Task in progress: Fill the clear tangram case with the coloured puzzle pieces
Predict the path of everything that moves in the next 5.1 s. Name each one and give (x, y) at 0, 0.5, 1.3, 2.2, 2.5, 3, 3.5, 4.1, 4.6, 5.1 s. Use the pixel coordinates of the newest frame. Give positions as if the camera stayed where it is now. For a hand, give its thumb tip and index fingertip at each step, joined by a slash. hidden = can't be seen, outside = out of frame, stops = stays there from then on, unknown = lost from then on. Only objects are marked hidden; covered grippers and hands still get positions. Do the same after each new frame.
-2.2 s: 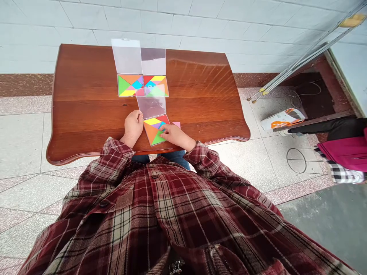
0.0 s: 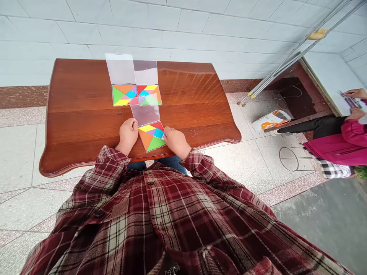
clear tangram case: (150, 126) (150, 126) (150, 126) (102, 101) (87, 93) (96, 91) (107, 90) (124, 86) (131, 85) (130, 85)
clear tangram case: (123, 83) (123, 83) (123, 83) (123, 83) (123, 83) (123, 83) (123, 83) (123, 83) (123, 83) (141, 83)
clear tangram case: (147, 84) (147, 84) (147, 84) (147, 84) (147, 84) (147, 84) (147, 84) (169, 84) (186, 87) (156, 115)
small pink triangle: (166, 135) (164, 136) hidden (106, 104) (106, 104) (106, 104) (106, 104) (106, 104) (106, 104) hidden
right hand: (166, 135)/(165, 133) (165, 137)/(164, 138) (163, 137)/(161, 133) (174, 130)/(172, 130) (174, 131)/(172, 132) (174, 132)/(172, 133) (173, 131)/(171, 133) (174, 79)/(174, 80) (192, 84)/(193, 84) (163, 107)/(165, 108)

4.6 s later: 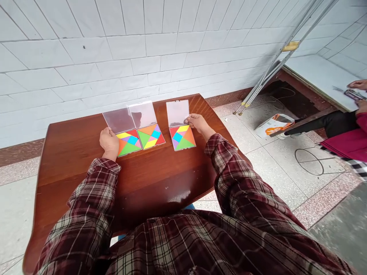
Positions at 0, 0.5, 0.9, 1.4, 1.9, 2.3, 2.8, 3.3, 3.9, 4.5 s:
clear tangram case: (180, 126) (154, 163) (142, 175) (145, 178) stops
blue square piece: (178, 137) (178, 137) (178, 137) (178, 137) (147, 189) (172, 168) (172, 177) stops
small pink triangle: (182, 134) (182, 134) (182, 134) (182, 134) (182, 134) (182, 134) (182, 134) (153, 178) (153, 178) hidden
right hand: (186, 119)/(186, 120) (160, 150)/(162, 151) (153, 166)/(149, 160) (147, 200)/(147, 188) (148, 194)/(146, 191) (174, 172)/(174, 168) (153, 191)/(158, 178) (152, 188)/(159, 177) (153, 186)/(159, 175) (152, 188)/(152, 173)

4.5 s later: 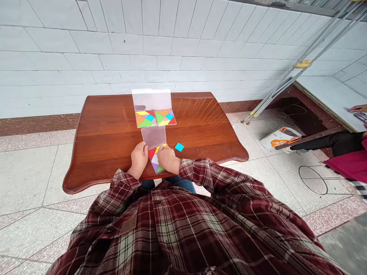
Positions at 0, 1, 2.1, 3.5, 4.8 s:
small pink triangle: hidden (178, 141) (189, 142) hidden hidden
yellow parallelogram piece: (160, 147) (160, 147) (160, 150) hidden (189, 147)
large orange triangle: (169, 152) (169, 152) hidden (170, 157) (191, 140)
right hand: (161, 156)/(163, 146) (177, 140)/(178, 144) (162, 150)/(162, 149) (173, 158)/(162, 152) (162, 170)/(161, 157)

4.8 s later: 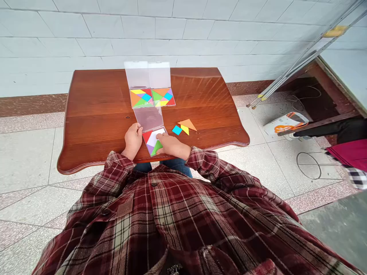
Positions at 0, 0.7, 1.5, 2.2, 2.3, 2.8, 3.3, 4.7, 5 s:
large green triangle: (158, 147) (180, 127) stops
small purple triangle: (150, 150) (150, 150) (149, 141) (162, 143) (162, 143) (164, 145) (178, 135) stops
medium red triangle: (146, 136) (146, 136) (146, 136) (146, 136) (146, 136) (146, 136) (146, 136) (152, 142) (151, 150)
right hand: (158, 153)/(157, 140) (186, 125)/(185, 123) (149, 144)/(151, 138) (162, 145)/(159, 139) (164, 146)/(161, 140) (165, 150)/(164, 146) (177, 134)/(177, 133) (154, 145)/(150, 142) (155, 151)/(150, 151)

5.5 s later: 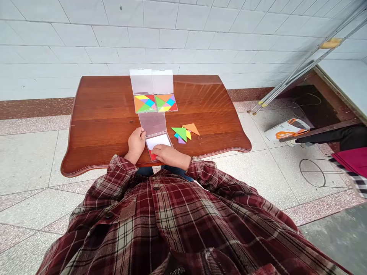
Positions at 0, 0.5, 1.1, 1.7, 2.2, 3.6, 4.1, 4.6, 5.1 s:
large orange triangle: (192, 128) (188, 126) (190, 126) (194, 128) (197, 129) (198, 130) (197, 127) (201, 130) (201, 130)
right hand: (156, 157)/(153, 156) (188, 131)/(184, 130) (192, 131)/(190, 122) (195, 131)/(195, 125) (196, 133)/(199, 126) (196, 133)/(201, 126) (193, 132)/(194, 127) (181, 135)/(182, 127) (180, 130)/(182, 127)

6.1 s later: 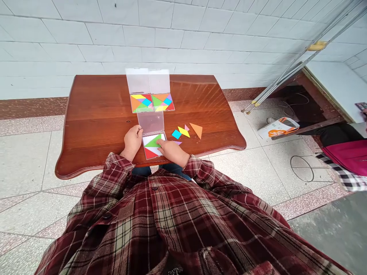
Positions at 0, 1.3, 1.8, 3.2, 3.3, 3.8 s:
large orange triangle: (197, 130) (197, 130) (197, 130) (186, 127) (173, 135) (161, 142)
right hand: (159, 149)/(158, 145) (156, 144)/(154, 143) (155, 144)/(153, 143) (188, 130)/(187, 127) (177, 135)/(176, 132) (158, 146)/(160, 142)

